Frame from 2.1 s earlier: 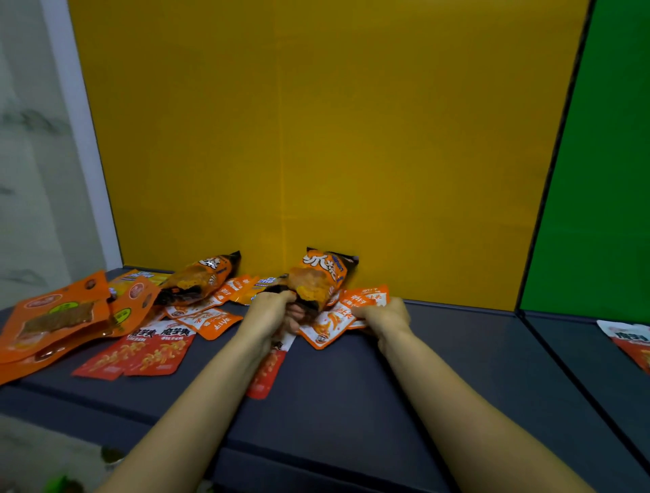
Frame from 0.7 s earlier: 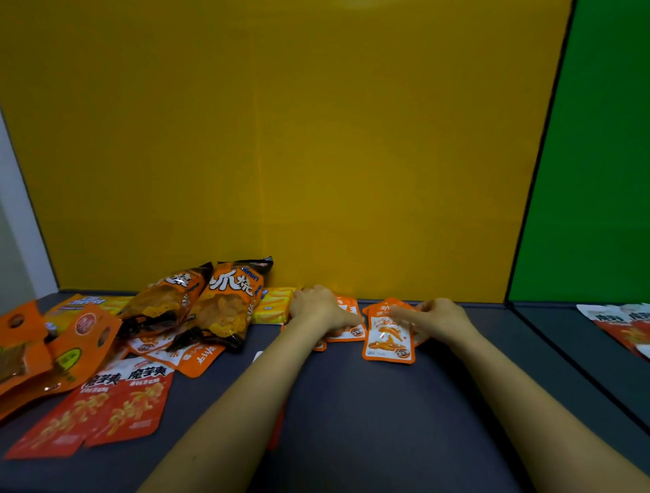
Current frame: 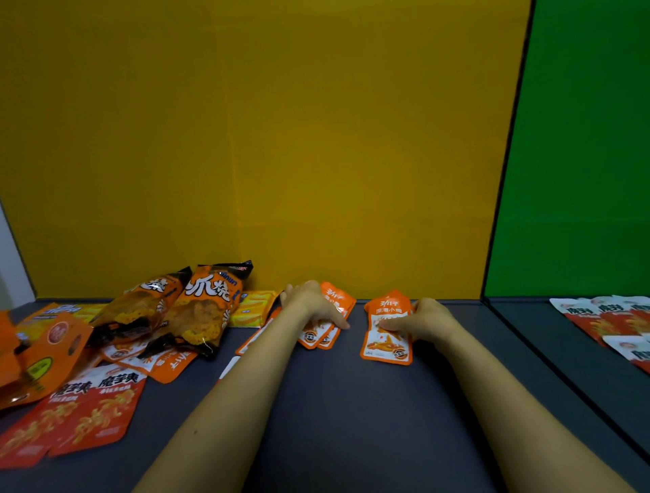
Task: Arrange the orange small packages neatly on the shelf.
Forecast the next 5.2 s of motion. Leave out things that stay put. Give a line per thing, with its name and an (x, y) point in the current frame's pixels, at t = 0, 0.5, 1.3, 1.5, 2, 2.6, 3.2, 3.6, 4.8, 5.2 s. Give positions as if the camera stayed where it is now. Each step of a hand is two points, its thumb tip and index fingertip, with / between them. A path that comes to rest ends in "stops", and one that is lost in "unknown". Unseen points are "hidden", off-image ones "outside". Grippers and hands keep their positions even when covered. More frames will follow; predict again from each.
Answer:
small orange fish snack packet: (387, 333) (398, 326) outside outside outside outside outside outside outside outside
small orange fish snack packet: (374, 307) (383, 299) outside outside outside outside outside outside outside outside
small orange fish snack packet: (323, 317) (328, 283) (509, 320) outside outside outside outside outside outside outside
small orange fish snack packet: (339, 315) (354, 290) (551, 323) outside outside outside outside outside outside outside
left hand: (348, 318)/(313, 290) (357, 268)/(330, 264) (551, 305)/(532, 305) outside outside outside outside outside outside outside
right hand: (375, 323)/(399, 318) (387, 314)/(401, 309) outside outside outside outside outside outside outside outside

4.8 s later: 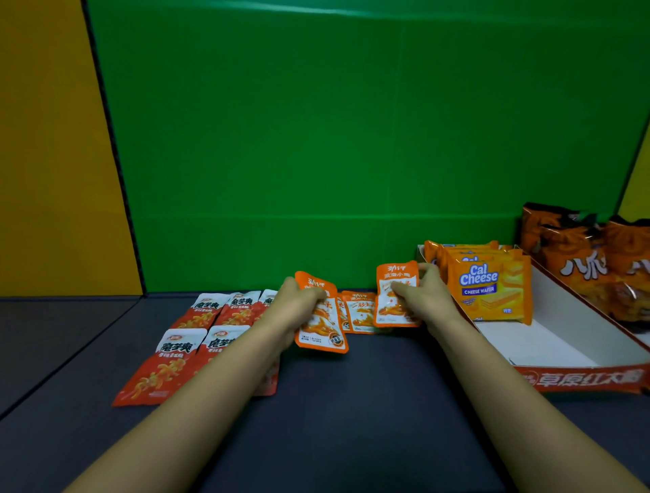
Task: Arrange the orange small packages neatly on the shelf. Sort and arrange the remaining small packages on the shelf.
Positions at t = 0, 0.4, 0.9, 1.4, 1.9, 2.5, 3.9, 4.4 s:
small orange fish snack packet: (397, 295) (394, 306) (385, 308) (388, 308) (402, 312) hidden hidden hidden
small orange fish snack packet: (320, 313) (325, 343) (327, 350) (342, 359) (332, 350) (332, 350) hidden hidden
left hand: (324, 293)/(314, 291) (329, 315)/(322, 307) (336, 325)/(308, 310) (342, 324)/(315, 310) (233, 316)/(217, 320) outside outside outside
right hand: (391, 284)/(407, 270) (392, 295)/(409, 281) (395, 296)/(401, 294) (391, 293)/(389, 281) (312, 310)/(302, 299) outside outside outside

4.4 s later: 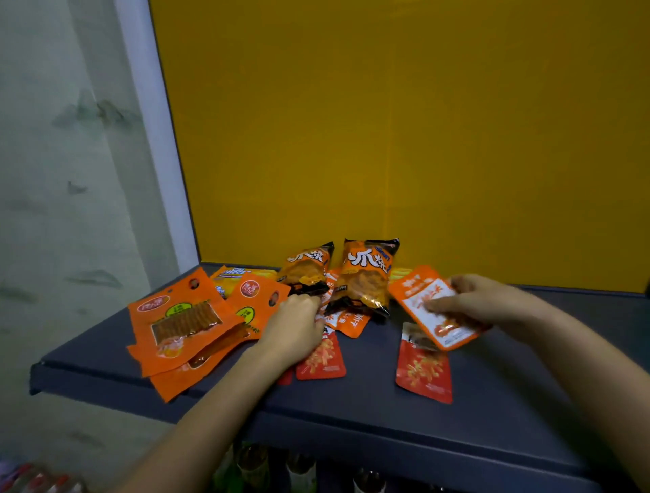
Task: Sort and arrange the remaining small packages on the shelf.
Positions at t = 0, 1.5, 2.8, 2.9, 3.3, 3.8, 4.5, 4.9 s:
small orange fish snack packet: (435, 308) (399, 300) (439, 303) (459, 302) (494, 311) (550, 330) outside outside
small orange fish snack packet: (347, 321) (347, 321) (410, 316) (427, 312) (457, 322) (506, 340) (598, 382) outside
small red and white konjac packet: (321, 354) (321, 354) (321, 354) (321, 354) (337, 384) (434, 356) (495, 345) outside
small red and white konjac packet: (424, 365) (424, 365) (424, 365) (424, 365) (424, 365) (440, 382) (490, 385) outside
left hand: (322, 309)/(318, 303) (321, 295)/(322, 287) (371, 326)/(328, 341) (383, 373)/(316, 364) (366, 380)/(332, 355) (454, 346)/(407, 320) (518, 332)/(515, 321) outside
right hand: (428, 309)/(434, 310) (384, 297)/(392, 289) (428, 288)/(426, 288) (447, 286)/(443, 286) (482, 293)/(479, 293) (536, 312)/(530, 309) (646, 364)/(637, 357) outside

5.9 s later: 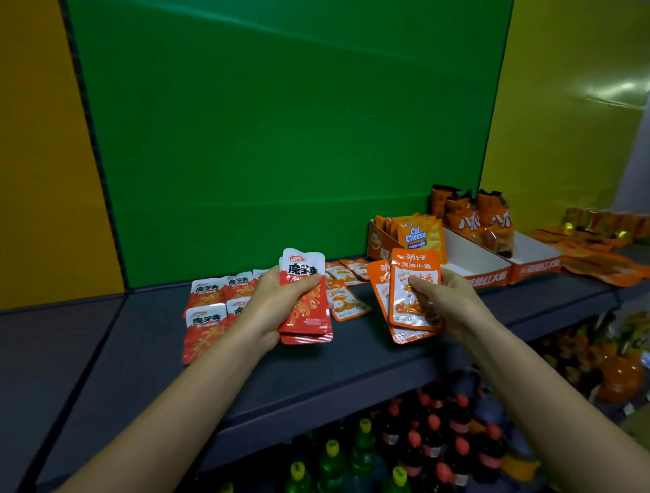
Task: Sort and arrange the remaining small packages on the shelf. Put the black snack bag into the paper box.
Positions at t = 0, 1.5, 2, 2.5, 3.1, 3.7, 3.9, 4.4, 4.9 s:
small orange fish snack packet: (414, 289) (391, 272) (388, 289) (399, 290) (399, 290) (399, 290) (399, 290) (399, 290) hidden
small orange fish snack packet: (384, 302) (373, 294) (373, 294) (373, 294) (373, 294) (373, 294) (373, 294) (373, 294) hidden
small red and white konjac packet: (304, 294) (334, 290) (333, 291) (329, 313) (301, 303) (268, 358) (266, 361) (264, 368) (264, 368)
small red and white konjac packet: (308, 327) (335, 317) (334, 319) (321, 338) (201, 354) (210, 382) stops
left hand: (323, 276)/(317, 269) (341, 273)/(331, 268) (338, 274)/(331, 270) (327, 295)/(319, 284) (194, 325)/(199, 324) (206, 344)/(181, 357) (206, 340)/(179, 349) (181, 342)/(171, 347) outside
right hand: (407, 277)/(406, 275) (384, 262)/(390, 247) (392, 272)/(391, 262) (319, 295)/(336, 304) (294, 287)/(305, 278) (263, 335)/(268, 316) (261, 333)/(270, 314) (248, 324)/(251, 307) outside

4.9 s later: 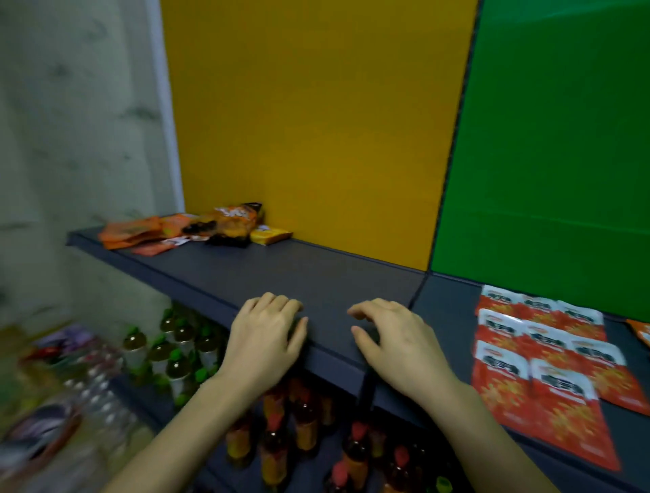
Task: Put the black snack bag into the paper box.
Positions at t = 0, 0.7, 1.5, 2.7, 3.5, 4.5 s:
orange and black snack bag: (236, 223) (236, 223) (236, 224) (251, 214) (304, 276) hidden
orange and black snack bag: (206, 224) (206, 224) (202, 215) (234, 218) (308, 246) outside
left hand: (304, 322)/(294, 326) (103, 269)/(112, 267) (184, 201)/(180, 208) (222, 205)/(221, 192) (273, 224)/(295, 217) outside
right hand: (350, 315)/(342, 296) (171, 266)/(176, 260) (215, 214)/(247, 219) (230, 204)/(257, 207) (286, 257)/(302, 272) unknown

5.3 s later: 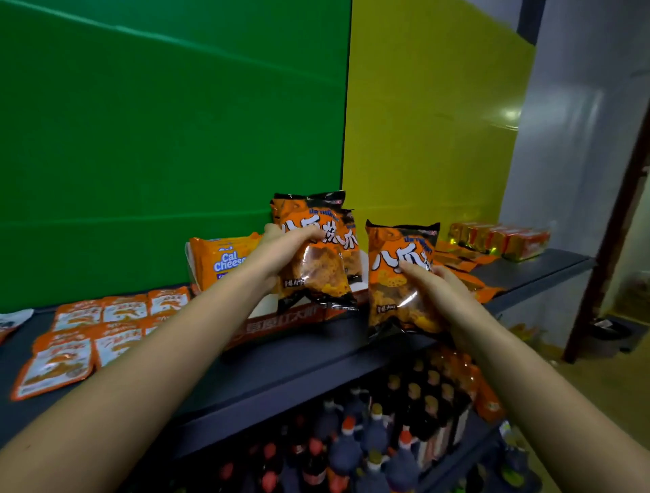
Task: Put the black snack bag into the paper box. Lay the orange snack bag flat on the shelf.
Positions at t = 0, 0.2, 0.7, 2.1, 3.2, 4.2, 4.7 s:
orange and black snack bag: (404, 280) (409, 255) (394, 210) (366, 249) (335, 254) hidden hidden
orange and black snack bag: (313, 249) (324, 234) (333, 235) (324, 256) hidden hidden hidden
left hand: (324, 230)/(296, 231) (335, 218)/(305, 214) (345, 227)/(309, 212) (335, 256)/(316, 236) outside unknown
right hand: (400, 256)/(416, 262) (407, 235)/(414, 238) (389, 202)/(402, 202) (355, 253)/(376, 210) (132, 389)/(99, 366) unknown

